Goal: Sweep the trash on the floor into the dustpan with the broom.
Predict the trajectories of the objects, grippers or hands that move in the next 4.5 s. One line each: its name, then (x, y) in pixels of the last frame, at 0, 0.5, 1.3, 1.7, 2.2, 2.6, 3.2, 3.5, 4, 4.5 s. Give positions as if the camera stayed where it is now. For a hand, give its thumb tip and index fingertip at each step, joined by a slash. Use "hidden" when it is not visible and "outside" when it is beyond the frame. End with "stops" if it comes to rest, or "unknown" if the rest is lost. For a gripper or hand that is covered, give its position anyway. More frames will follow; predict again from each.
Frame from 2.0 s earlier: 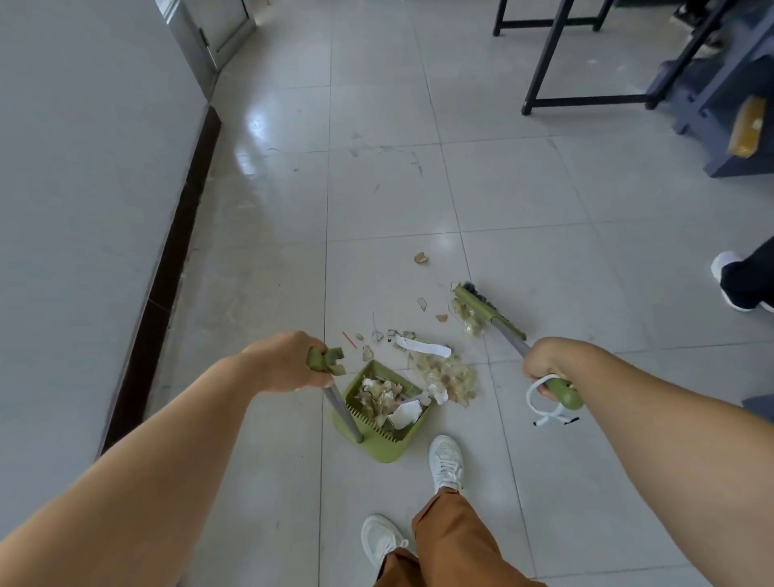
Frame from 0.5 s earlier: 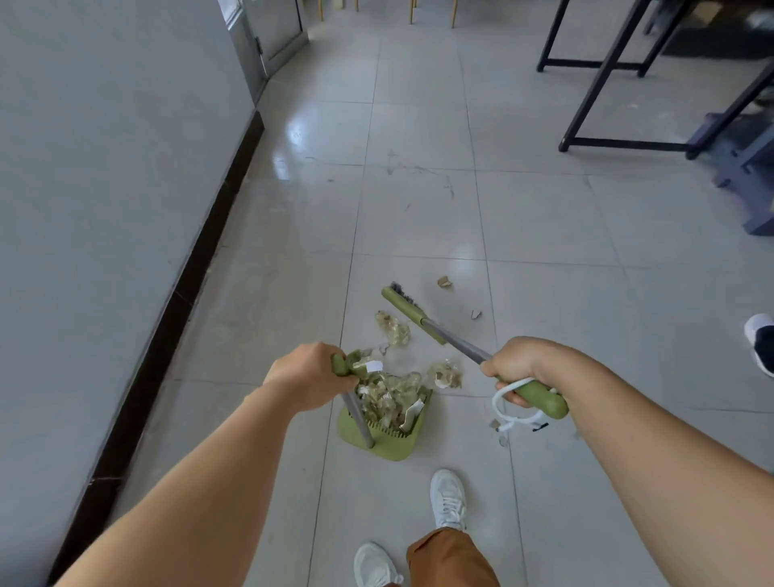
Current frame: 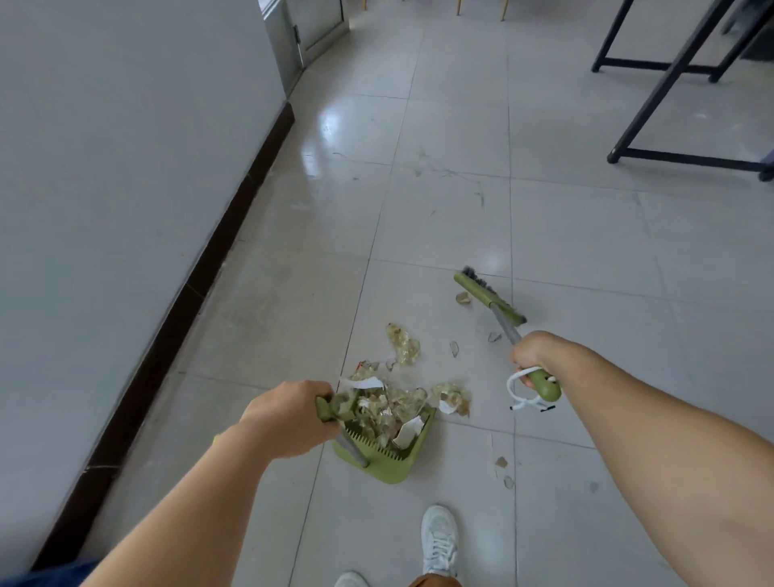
green broom with grey shaft: (504, 324) (447, 353) (368, 384) (405, 360) (417, 329) (392, 407) (358, 544) (379, 530) (492, 532) (496, 576)
green long-handled dustpan: (382, 438) (394, 424) (363, 473) (364, 477) (363, 447) (339, 457) (310, 532) (314, 540) (312, 560) (342, 560)
pile of paper and tape scraps: (387, 403) (401, 392) (362, 436) (369, 436) (367, 404) (352, 423) (351, 462) (367, 452) stops
left hand: (333, 421)/(328, 417) (330, 428)/(329, 418) (315, 502)/(312, 489) (312, 499)/(310, 486) (307, 469)/(307, 459) (291, 456)/(294, 453) (280, 484)/(275, 494) (266, 509)/(261, 513) (265, 520)/(270, 507) (277, 523)/(282, 511)
right hand: (525, 364)/(524, 368) (470, 392)/(474, 396) (446, 385)/(442, 384) (481, 360)/(475, 362) (462, 353)/(464, 354) (439, 467)/(445, 464) outside outside outside outside

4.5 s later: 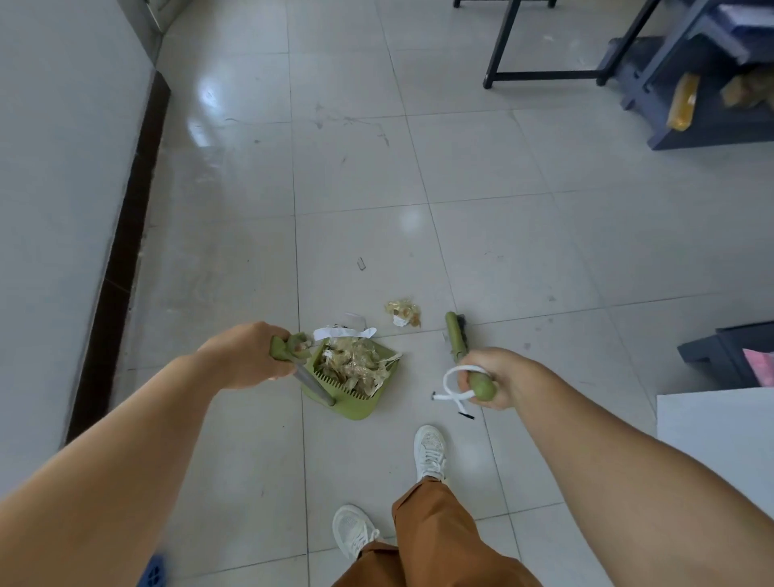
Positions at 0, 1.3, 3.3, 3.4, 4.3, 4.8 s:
green broom with grey shaft: (460, 347) (388, 259) hidden (365, 346) (344, 393) (340, 472)
green long-handled dustpan: (348, 380) (352, 335) (327, 449) (329, 445) (313, 440) (300, 492)
pile of paper and tape scraps: (354, 364) (354, 364) hidden (329, 413) (321, 408) (318, 435)
left hand: (289, 368)/(290, 361) (301, 351)/(297, 355) (278, 463)/(274, 460) (278, 462)/(274, 457) (253, 457)/(254, 451) (239, 492)/(242, 483)
right hand: (474, 386)/(474, 376) (413, 293)/(413, 297) unknown

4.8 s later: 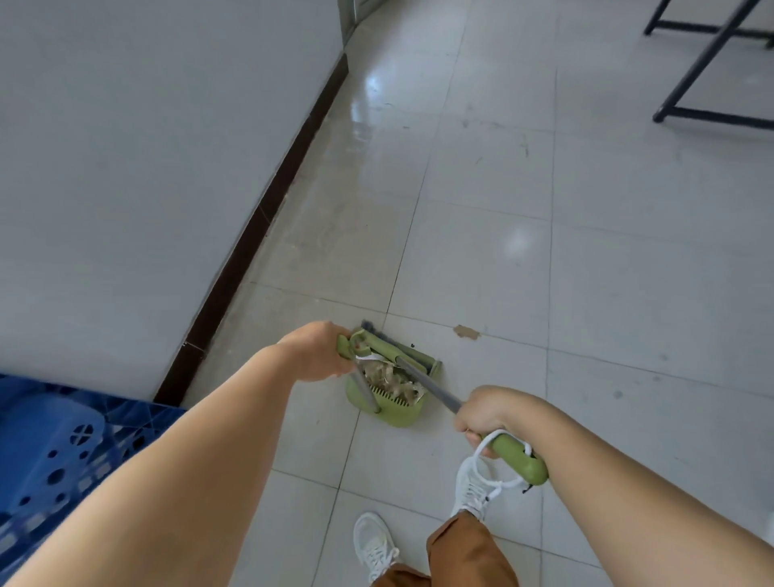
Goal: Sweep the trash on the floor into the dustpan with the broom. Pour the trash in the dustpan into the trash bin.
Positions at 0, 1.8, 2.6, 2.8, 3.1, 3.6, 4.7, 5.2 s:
green broom with grey shaft: (429, 385) (419, 378) (400, 345) (388, 309) (389, 277) (463, 181) outside outside
green long-handled dustpan: (389, 390) (390, 380) (352, 362) (343, 334) (339, 307) (426, 205) outside outside
pile of paper and tape scraps: (393, 379) (389, 366) (361, 348) (356, 319) (356, 293) (433, 201) outside outside
left hand: (346, 367)/(348, 362) (350, 360)/(352, 350) (319, 337)/(313, 323) (314, 305)/(309, 289) (312, 270)/(311, 251) (400, 169)/(392, 161) outside outside
right hand: (467, 428)/(473, 440) (440, 431)/(439, 438) (432, 367)/(440, 379) (419, 326)/(429, 340) (422, 293)/(431, 307) (488, 198)/(496, 209) outside outside

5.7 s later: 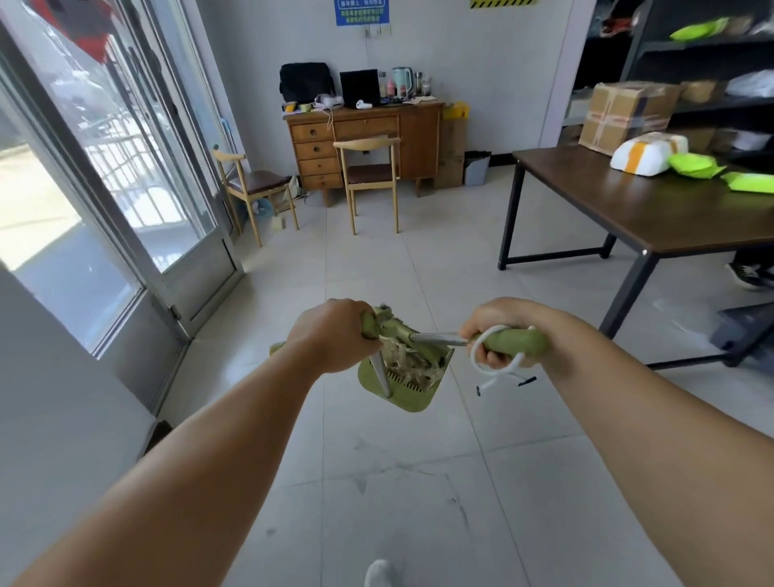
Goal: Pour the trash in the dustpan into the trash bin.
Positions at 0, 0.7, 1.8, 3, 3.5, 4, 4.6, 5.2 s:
green broom with grey shaft: (440, 339) (434, 200) (448, 126) hidden (495, 84) (503, 81) (517, 71) (526, 69)
green long-handled dustpan: (405, 374) (412, 223) (435, 140) (465, 107) (484, 97) (492, 90) (505, 78) (517, 74)
pile of paper and tape scraps: (410, 364) (417, 219) (438, 137) (467, 105) (486, 95) (494, 89) (506, 76) (517, 73)
left hand: (377, 338)/(370, 331) (400, 201)/(397, 200) (430, 126)/(428, 126) (463, 95)/(460, 96) (482, 87)/(480, 87) (493, 79)/(492, 79) (510, 65)/(509, 63) (521, 62)/(518, 61)
right hand: (468, 343)/(473, 354) (450, 202)/(451, 202) (458, 129)/(458, 125) unknown

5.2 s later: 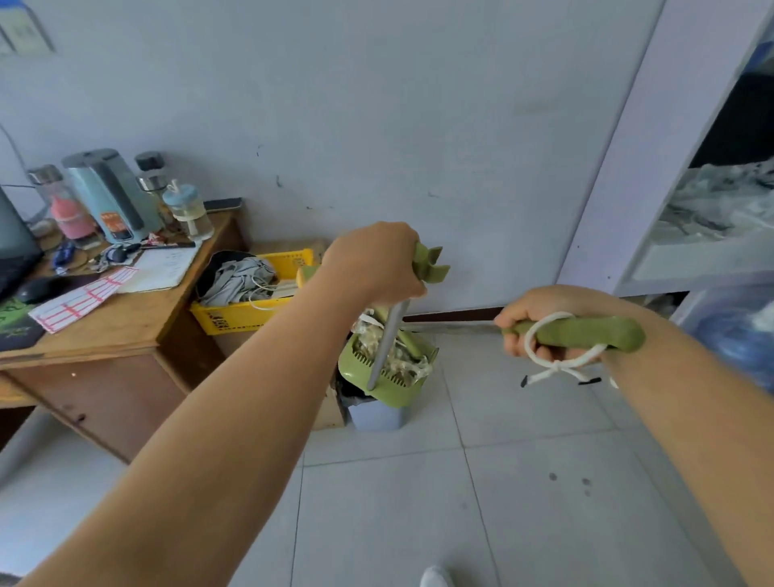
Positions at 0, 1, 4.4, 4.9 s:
green broom with grey shaft: (453, 327) (501, 217) hidden hidden
green long-handled dustpan: (386, 367) (490, 252) hidden (532, 243)
pile of paper and tape scraps: (391, 352) (488, 245) hidden (526, 232)
left hand: (417, 284)/(406, 269) (489, 204)/(476, 200) unknown
right hand: (499, 327)/(515, 336) (517, 208)/(531, 202) unknown

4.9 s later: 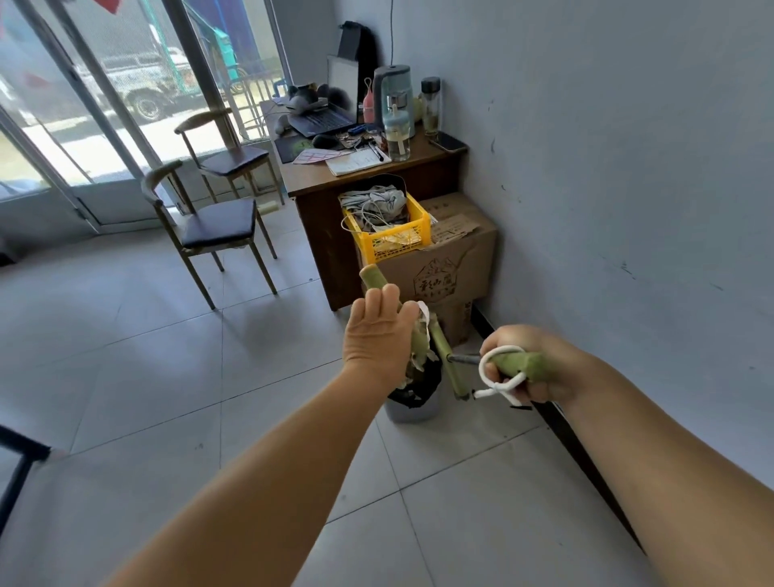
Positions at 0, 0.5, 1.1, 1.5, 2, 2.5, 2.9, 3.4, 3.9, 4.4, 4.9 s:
green broom with grey shaft: hidden (463, 364) (488, 358) (495, 376) (500, 374) (503, 372) (468, 401) (488, 392) (507, 407) (515, 410) (505, 409)
green long-handled dustpan: (393, 357) (385, 351) (360, 342) (373, 344) (364, 353) (350, 355) (359, 351) (369, 351) (393, 348) (397, 349) (402, 350)
pile of paper and tape scraps: (416, 346) (401, 357) (426, 326) (438, 337) (428, 346) (407, 360) (398, 367) (388, 376) (417, 396) (433, 455) (433, 455)
left hand: (397, 348)/(406, 323) (399, 293)/(368, 282) (379, 263)/(392, 280) (400, 303)/(409, 321) (391, 309)/(400, 327) (384, 314)/(396, 330) (383, 337)/(389, 357) (378, 377)/(380, 398) (400, 403)/(405, 429) (403, 415)/(401, 443) (402, 418)/(396, 447)

